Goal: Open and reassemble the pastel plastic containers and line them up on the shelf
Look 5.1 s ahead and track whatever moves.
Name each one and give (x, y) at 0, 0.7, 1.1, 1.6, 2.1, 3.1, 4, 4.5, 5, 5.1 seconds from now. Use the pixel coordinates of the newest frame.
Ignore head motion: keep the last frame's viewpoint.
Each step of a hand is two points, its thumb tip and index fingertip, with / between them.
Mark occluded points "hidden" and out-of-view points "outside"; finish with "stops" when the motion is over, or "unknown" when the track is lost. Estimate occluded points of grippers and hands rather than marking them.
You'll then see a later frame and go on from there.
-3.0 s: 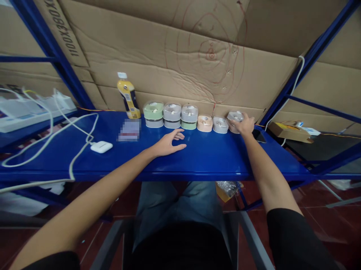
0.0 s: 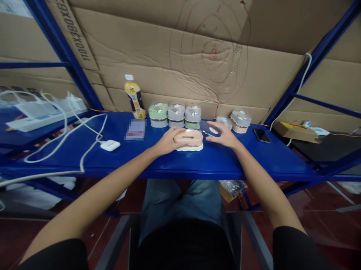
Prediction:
peach plastic container with clear lid: (189, 139) (191, 141) (191, 141) (208, 137) (208, 133) (208, 122) stops
gray plastic container with clear lid: (193, 113) (193, 113) (193, 113) (193, 113) (192, 114) (190, 140) (181, 132) (192, 139) stops
left hand: (187, 143)/(186, 131) (190, 152)/(187, 129) (190, 153)/(187, 128) (187, 145)/(188, 133) (187, 145)/(189, 137) (189, 152)/(188, 129) (178, 136)/(176, 135) (191, 150)/(187, 127) (190, 154)/(189, 128) (190, 154)/(190, 129)
right hand: (205, 139)/(204, 124) (188, 148)/(184, 132) (188, 148)/(184, 132) (209, 146)/(213, 132) (195, 116)/(203, 114) (193, 154)/(187, 132) (209, 143)/(209, 130) (193, 147)/(190, 129) (189, 148)/(184, 133) (189, 149)/(184, 132)

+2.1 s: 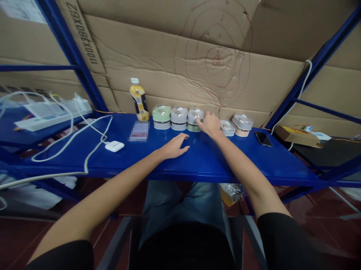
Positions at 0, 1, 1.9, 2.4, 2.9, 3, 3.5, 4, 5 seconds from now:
peach plastic container with clear lid: (211, 135) (212, 125) stops
gray plastic container with clear lid: (195, 116) (193, 142) (184, 134) (195, 141) (194, 142) (194, 142) (219, 121) (226, 119) (228, 121)
green plastic container with clear lid: (193, 127) (193, 127) (193, 127) (193, 127) (193, 127) (193, 127) (193, 127) (193, 127) (190, 140)
left hand: (190, 147)/(191, 139) (191, 154)/(191, 132) (181, 138)/(179, 137) (193, 152)/(190, 130) (193, 156)/(192, 130) (192, 156)/(192, 131) (191, 148)/(189, 131) (191, 148)/(190, 134) (191, 155)/(187, 128)
right hand: (198, 119)/(206, 116) (196, 156)/(189, 134) (212, 145)/(211, 133) (196, 149)/(193, 131) (192, 150)/(187, 135) (192, 151)/(187, 134) (215, 131)/(222, 115) (217, 118)/(227, 115) (186, 147)/(189, 132)

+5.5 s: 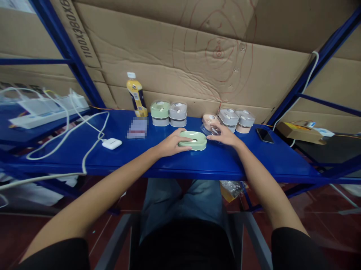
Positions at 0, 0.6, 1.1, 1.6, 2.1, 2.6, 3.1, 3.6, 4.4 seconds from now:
green plastic container with clear lid: (192, 140) (180, 129) (190, 138) (193, 140) (196, 135) (196, 120) stops
gray plastic container with clear lid: (178, 111) (178, 111) (178, 111) (178, 111) (178, 111) (178, 111) (180, 110) (199, 134) (196, 142)
left hand: (192, 149)/(193, 142) (179, 133)/(176, 132) (190, 144)/(187, 138) (192, 151)/(189, 126) (184, 129)/(183, 117) (189, 113)/(180, 105) (190, 115)/(182, 101) (197, 144)/(200, 118) (195, 151)/(197, 135)
right hand: (206, 138)/(207, 125) (208, 139)/(212, 127) (199, 143)/(196, 124) (192, 147)/(187, 130) (200, 146)/(205, 130) (199, 132)/(201, 130) (198, 133)/(201, 130) (200, 139)/(202, 117) unknown

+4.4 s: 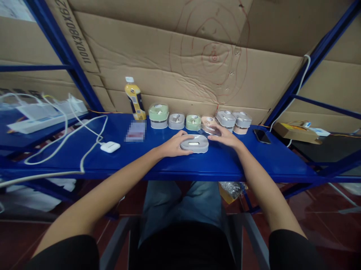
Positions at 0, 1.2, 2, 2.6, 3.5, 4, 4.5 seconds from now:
left hand: (193, 153)/(195, 137) (194, 151)/(192, 127) (193, 155)/(194, 128) (193, 156)/(194, 128) (192, 156)/(194, 132) (192, 157)/(193, 133) (191, 157)/(191, 133)

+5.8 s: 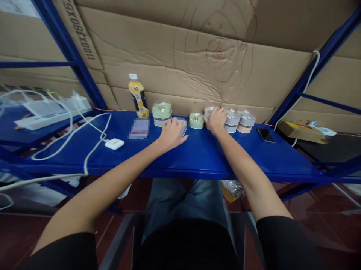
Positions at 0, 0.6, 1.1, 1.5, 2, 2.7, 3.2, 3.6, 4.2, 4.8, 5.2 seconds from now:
gray plastic container with clear lid: (179, 127) (193, 140) (196, 142) (185, 129) (194, 138) (195, 141) (193, 113) (198, 113) stops
green plastic container with clear lid: (162, 110) (162, 110) (162, 110) (162, 110) (162, 110) (162, 110) (162, 110) (162, 110) (163, 111) (185, 113) (196, 140)
left hand: (187, 136)/(183, 125) (194, 153)/(196, 129) (195, 150)/(197, 141) (186, 136)/(184, 133) (194, 147)/(190, 124) (195, 154)/(194, 129) (199, 118)/(183, 107) (207, 115)/(191, 104) (183, 110)/(163, 93) (183, 124)/(177, 104) (194, 152)/(198, 129)
right hand: (201, 113)/(215, 108) (189, 151)/(187, 125) (207, 131)/(208, 124) (208, 134)/(210, 127) (203, 138)/(203, 123) (190, 149)/(187, 133) (213, 120)/(211, 112) (214, 118)/(213, 111) (212, 114)/(213, 109) (203, 124)/(207, 108) (192, 152)/(191, 127)

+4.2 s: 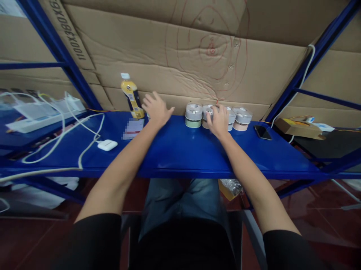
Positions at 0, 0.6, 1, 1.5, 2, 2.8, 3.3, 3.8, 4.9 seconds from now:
green plastic container with clear lid: (156, 110) (178, 112) (189, 139) (192, 140) (177, 129) (191, 139) stops
left hand: (177, 109)/(157, 93) (177, 123)/(171, 103) (189, 151)/(193, 127) (189, 148)/(193, 141) (177, 136)/(176, 131) (190, 150)/(189, 128) (192, 153)/(190, 122) (192, 153)/(190, 125) (192, 153)/(188, 126)
right hand: (207, 112)/(208, 107) (197, 123)/(201, 106) (187, 151)/(185, 126) (207, 130)/(209, 122) (212, 143)/(212, 129) (197, 143)/(192, 124) (192, 149)/(185, 131) (192, 150)/(186, 132) (192, 149)/(191, 130)

